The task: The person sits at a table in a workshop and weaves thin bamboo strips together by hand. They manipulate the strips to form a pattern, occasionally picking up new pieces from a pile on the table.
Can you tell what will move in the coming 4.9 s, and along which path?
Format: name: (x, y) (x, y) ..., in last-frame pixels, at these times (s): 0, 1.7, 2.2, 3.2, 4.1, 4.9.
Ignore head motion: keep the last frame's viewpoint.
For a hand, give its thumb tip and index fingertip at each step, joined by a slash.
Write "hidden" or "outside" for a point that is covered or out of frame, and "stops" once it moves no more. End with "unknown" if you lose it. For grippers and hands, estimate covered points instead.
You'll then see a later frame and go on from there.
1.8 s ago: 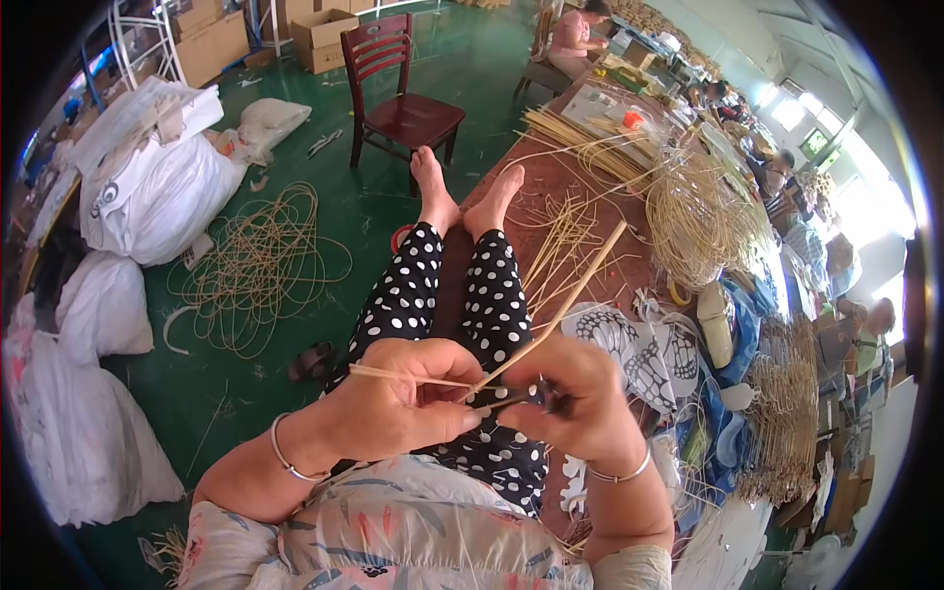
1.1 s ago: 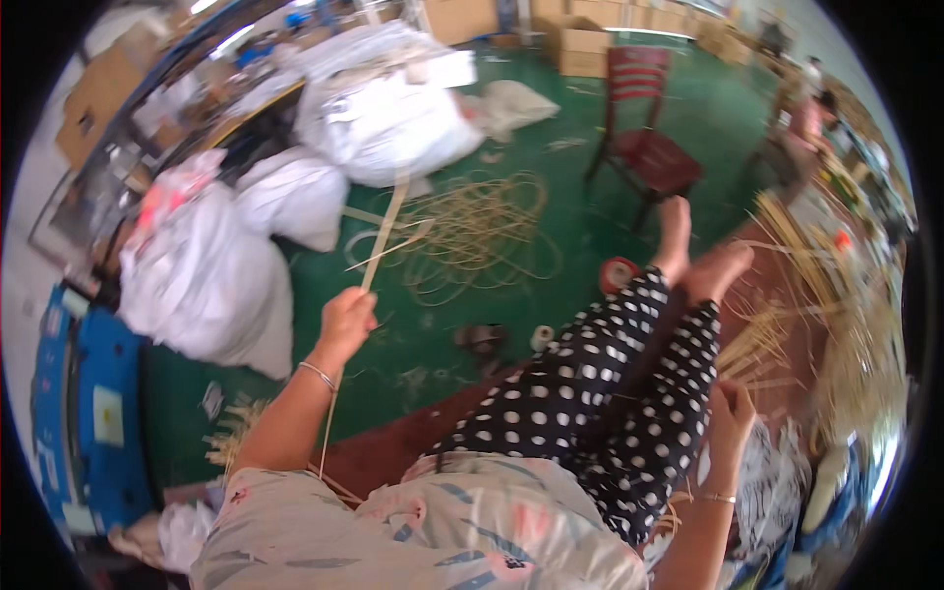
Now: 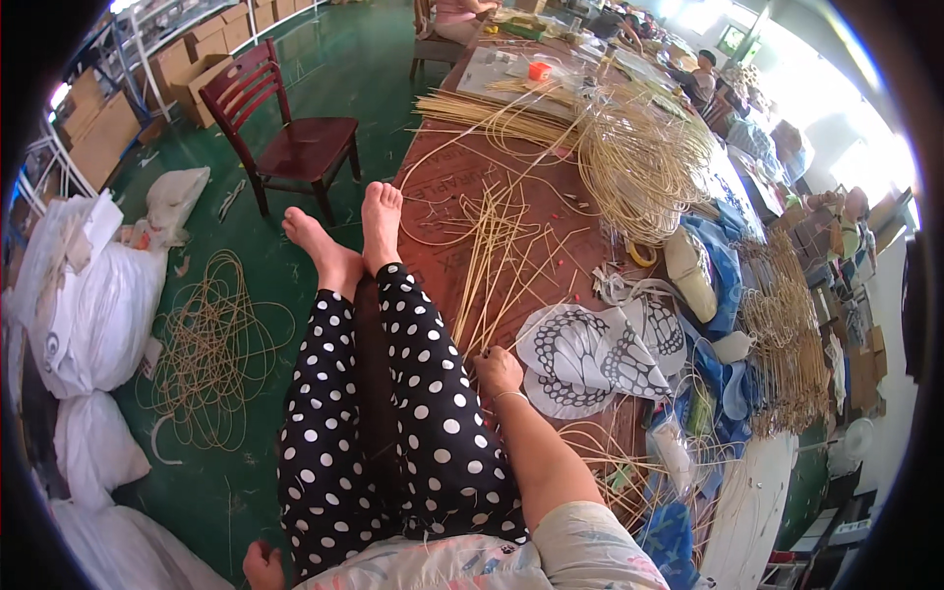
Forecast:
tied bamboo strip frame: (509, 302) (455, 575) outside outside outside hidden
left hand: (272, 555)/(262, 549) outside outside outside outside outside
right hand: (479, 357)/(488, 360) outside unknown

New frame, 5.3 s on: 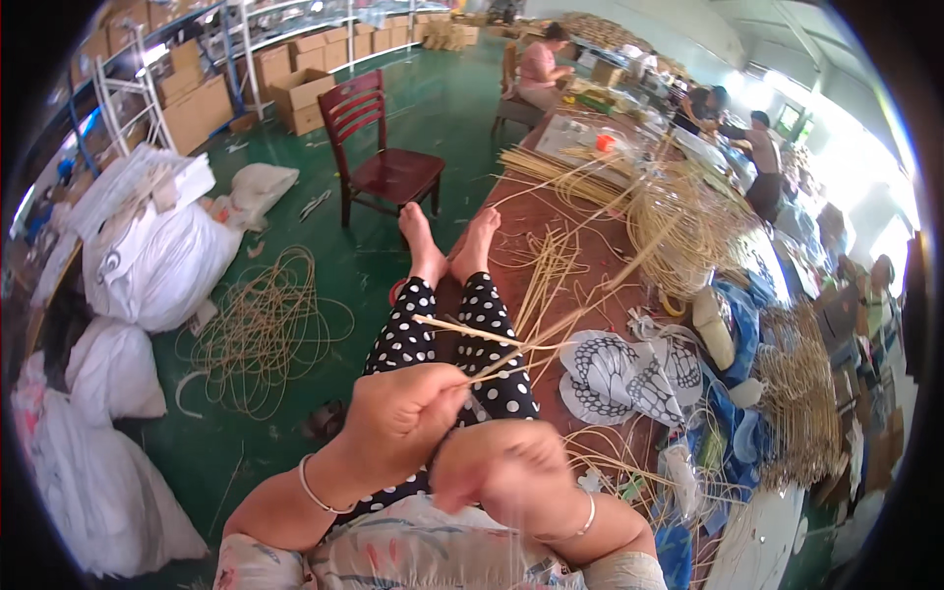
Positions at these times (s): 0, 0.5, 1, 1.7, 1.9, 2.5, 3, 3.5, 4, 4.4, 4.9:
tied bamboo strip frame: (516, 351) (547, 485) (453, 333) (358, 340) (498, 352) (488, 481) (476, 355) (553, 522) (469, 363) (475, 359) (488, 371)
small dark thread snips: hidden hidden hidden hidden hidden hidden hidden hidden hidden (457, 488) (495, 436)
white binding thread: (296, 516) (485, 540) (423, 493) (352, 482) (373, 493) (462, 529) (444, 496) (493, 541) (448, 502) stops
left hand: (455, 397)/(455, 389) (468, 505)/(471, 478) (391, 380)/(398, 368) (322, 392)/(326, 380) (444, 397)/(447, 385) (444, 487)/(452, 465) (424, 398)/(429, 396) (440, 513)/(451, 497) (428, 404)/(431, 397) (428, 412)/(443, 406) (441, 427)/(454, 415)
right hand: (482, 492)/(458, 503) (485, 575)/(477, 535) outside (500, 518)/(511, 514) (428, 503)/(446, 492) (448, 486)/(450, 476) (427, 477)/(442, 469) (483, 570)/(480, 556) (440, 429)/(443, 426) (441, 506)/(427, 504) (466, 451)/(487, 416)

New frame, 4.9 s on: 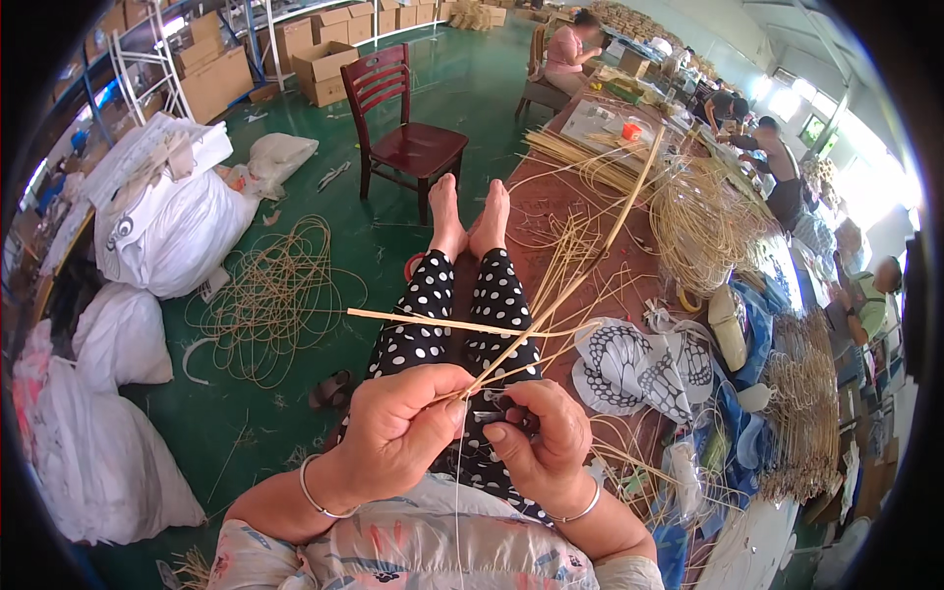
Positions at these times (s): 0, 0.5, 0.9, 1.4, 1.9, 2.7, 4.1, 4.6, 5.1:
tied bamboo strip frame: (513, 345) (517, 354) (519, 352) (513, 349) (508, 354) (499, 336) (285, 450) (500, 436) (514, 441)
small dark thread snips: (513, 414) (494, 402) (533, 423) (527, 420) (521, 416) (528, 401) hidden (541, 377) (531, 407)
white binding thread: (457, 487) (463, 495) (476, 497) (478, 490) (439, 507) (484, 487) hidden (465, 519) (468, 527)
left hand: (460, 400)/(474, 389) (464, 405)/(479, 387) (462, 403)/(475, 377) (458, 399)/(468, 374) (453, 406)/(468, 387) (443, 398)/(464, 381) (461, 563)/(472, 552) (456, 451)/(467, 437) (448, 450)/(462, 439)
right hand: (482, 428)/(507, 392) (481, 412)/(504, 383) (480, 417)/(508, 371) (478, 390)/(488, 386) (482, 429)/(510, 386) (496, 411)/(526, 381) (557, 578)/(539, 582) (502, 401)/(499, 398) (463, 476)/(471, 457)

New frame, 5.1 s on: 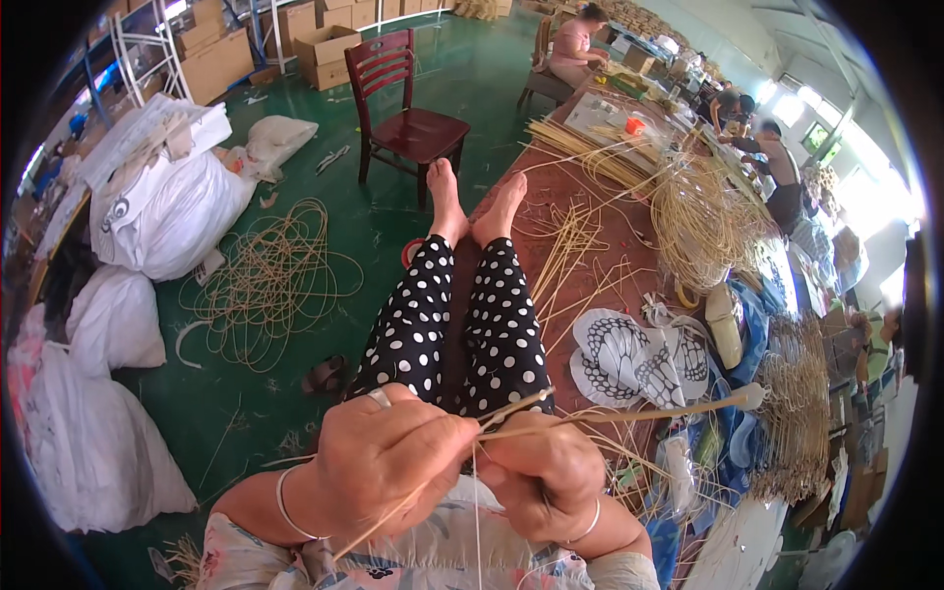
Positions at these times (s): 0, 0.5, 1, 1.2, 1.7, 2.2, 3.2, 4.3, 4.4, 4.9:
tied bamboo strip frame: (524, 428) (516, 448) (511, 431) (488, 383) (574, 500) (504, 376) (490, 371) (488, 377) (491, 368) (476, 358)
small dark thread snips: (538, 393) (526, 427) (521, 393) (551, 450) hidden hidden hidden (532, 383) (535, 370) (544, 369)
white binding thread: (476, 516) (465, 526) (472, 516) (463, 487) (520, 532) (488, 490) (485, 484) hidden hidden hidden
left hand: (455, 436)/(471, 425) (469, 467)/(473, 459) (467, 450)/(471, 432) (449, 401)/(448, 392) (476, 492)/(498, 470) (462, 396)/(465, 388) (451, 411)/(461, 404) (477, 401)/(485, 383) (468, 398)/(473, 378) (396, 408)/(397, 400)
right hand: (470, 463)/(481, 444) (493, 452)/(482, 414) (495, 417)/(489, 419) (490, 446)/(508, 437) (537, 566)/(520, 536) (464, 402)/(471, 396) (476, 408)/(478, 399) (504, 394)/(516, 375) (506, 382)/(518, 371) (511, 372)/(525, 350)

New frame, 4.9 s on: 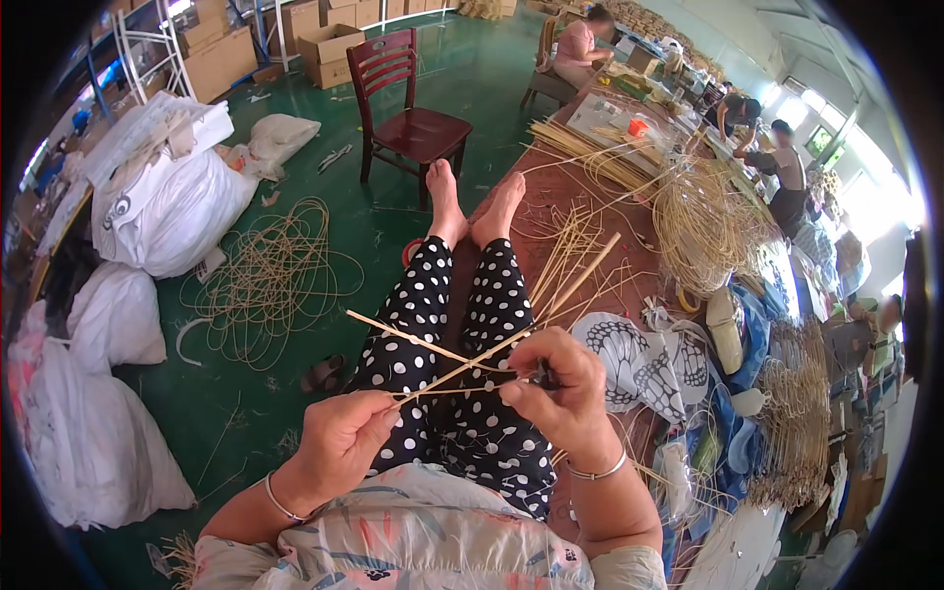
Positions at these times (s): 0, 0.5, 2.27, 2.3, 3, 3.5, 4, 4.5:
tied bamboo strip frame: hidden (585, 301) (636, 189) (625, 183) (623, 223) (304, 483) (608, 470) (599, 464)
left hand: (390, 412)/(392, 404) (167, 496)/(166, 493) (538, 283)/(543, 195) (557, 262)/(561, 178) (607, 266)/(637, 279) outside/(497, 585) (522, 502)/(530, 484) (492, 478)/(509, 461)
right hand: (506, 379)/(521, 357) (559, 360)/(564, 360) (512, 393)/(522, 384) (499, 398)/(508, 387) (407, 442)/(404, 433) outside (522, 466)/(521, 458) (562, 552)/(562, 521)

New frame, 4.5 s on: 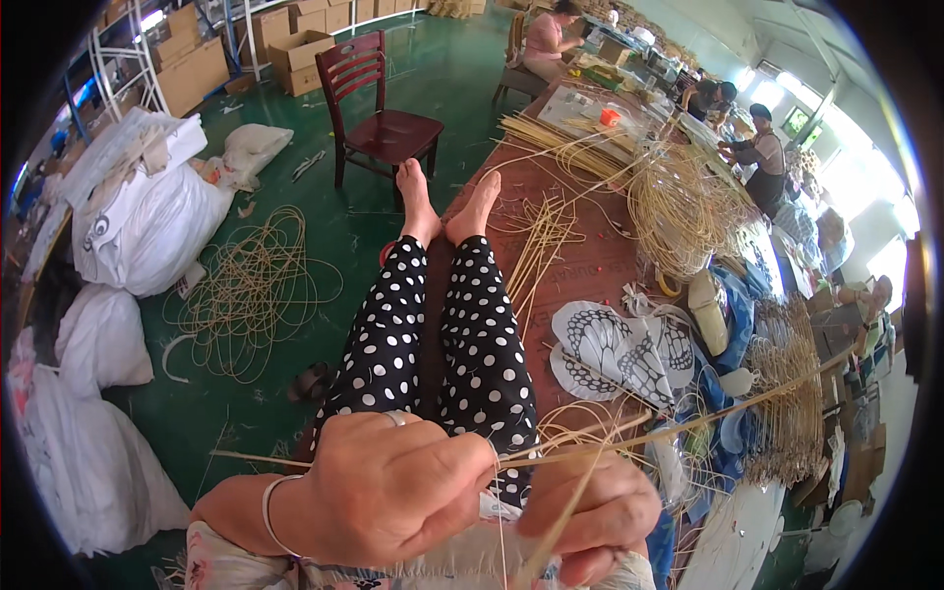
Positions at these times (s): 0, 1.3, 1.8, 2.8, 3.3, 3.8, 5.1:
tied bamboo strip frame: (568, 453) (547, 441) (544, 433) (487, 320) (554, 499) (496, 329) (548, 478)
white binding thread: (500, 531) (478, 520) (489, 528) (487, 537) (486, 542) (455, 474) hidden
left hand: (465, 473)/(479, 454) (465, 464)/(470, 457) (466, 449)/(475, 439) (413, 355)/(414, 349) (447, 481)/(455, 457) (440, 371)/(442, 359) (439, 474)/(451, 458)
right hand: (543, 545)/(539, 513) (481, 475)/(466, 386) (471, 449)/(468, 449) (428, 441)/(428, 441) (464, 495)/(479, 474) (448, 449)/(448, 450) (492, 566)/(507, 557)

